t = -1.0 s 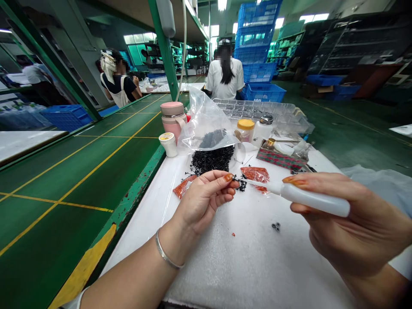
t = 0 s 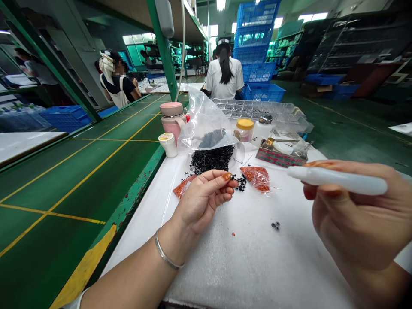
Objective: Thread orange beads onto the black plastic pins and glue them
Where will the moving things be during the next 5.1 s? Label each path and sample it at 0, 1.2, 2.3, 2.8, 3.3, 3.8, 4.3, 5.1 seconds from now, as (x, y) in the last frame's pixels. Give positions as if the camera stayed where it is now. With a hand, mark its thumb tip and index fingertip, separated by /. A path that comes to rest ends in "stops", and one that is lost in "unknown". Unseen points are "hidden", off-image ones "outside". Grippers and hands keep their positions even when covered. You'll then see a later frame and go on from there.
small black plastic pin piece: (232, 176) (224, 170) (231, 177) (236, 179) stops
left hand: (231, 177)/(228, 175) (220, 171)/(222, 169) (229, 175)/(228, 174) (235, 177)/(233, 177) (239, 179)/(236, 180) stops

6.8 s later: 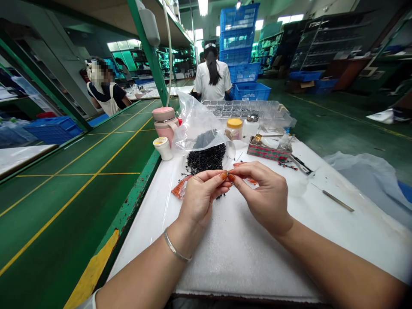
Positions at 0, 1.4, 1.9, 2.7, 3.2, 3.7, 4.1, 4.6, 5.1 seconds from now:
small black plastic pin piece: (227, 173) (229, 174) (230, 174) (230, 178) (232, 180) (230, 181) (232, 182) (235, 188) (234, 185)
left hand: (227, 173)/(228, 172) (230, 175)/(229, 174) (228, 174)/(228, 173) (230, 177)/(230, 177) (230, 178)/(232, 179) (230, 179)/(231, 179) (236, 183)/(236, 179) (238, 184)/(236, 180) (236, 181)/(236, 180)
right hand: (233, 175)/(229, 174) (230, 175)/(232, 176) (235, 173)/(231, 173) (237, 176)/(232, 179) (239, 176)/(237, 183) (235, 182)/(232, 183) (238, 178)/(234, 181) stops

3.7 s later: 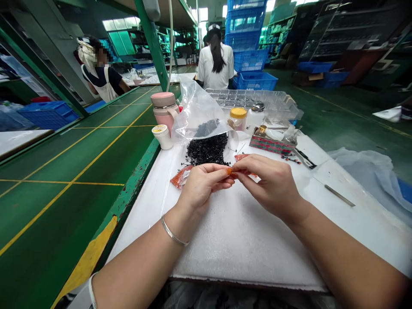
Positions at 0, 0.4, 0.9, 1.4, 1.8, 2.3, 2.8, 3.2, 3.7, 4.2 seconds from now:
small black plastic pin piece: (232, 171) (234, 173) (237, 179) (235, 176) (235, 173) (232, 171) (231, 170) (232, 170) (236, 177) (235, 176)
left hand: (232, 170)/(233, 170) (238, 174)/(238, 169) (240, 175)/(238, 171) (238, 171)/(238, 171) (237, 170)/(238, 169) (234, 166)/(232, 168) (233, 166)/(232, 167) (236, 167)/(235, 164) stops
right hand: (237, 172)/(234, 174) (241, 169)/(236, 172) (238, 168)/(235, 171) (237, 166)/(236, 170) (236, 165)/(237, 168) (235, 164)/(234, 169) (234, 165)/(235, 169) (234, 164)/(236, 168) (235, 163)/(239, 170) (238, 163)/(234, 162)

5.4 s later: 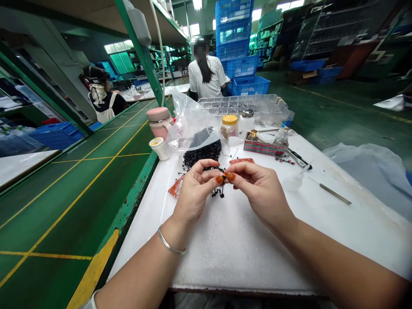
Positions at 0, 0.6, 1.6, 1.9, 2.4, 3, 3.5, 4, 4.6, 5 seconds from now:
left hand: (225, 176)/(217, 165) (222, 175)/(215, 162) (225, 175)/(225, 168) (225, 176)/(224, 168) (227, 178)/(224, 170) (225, 177)/(223, 175) stops

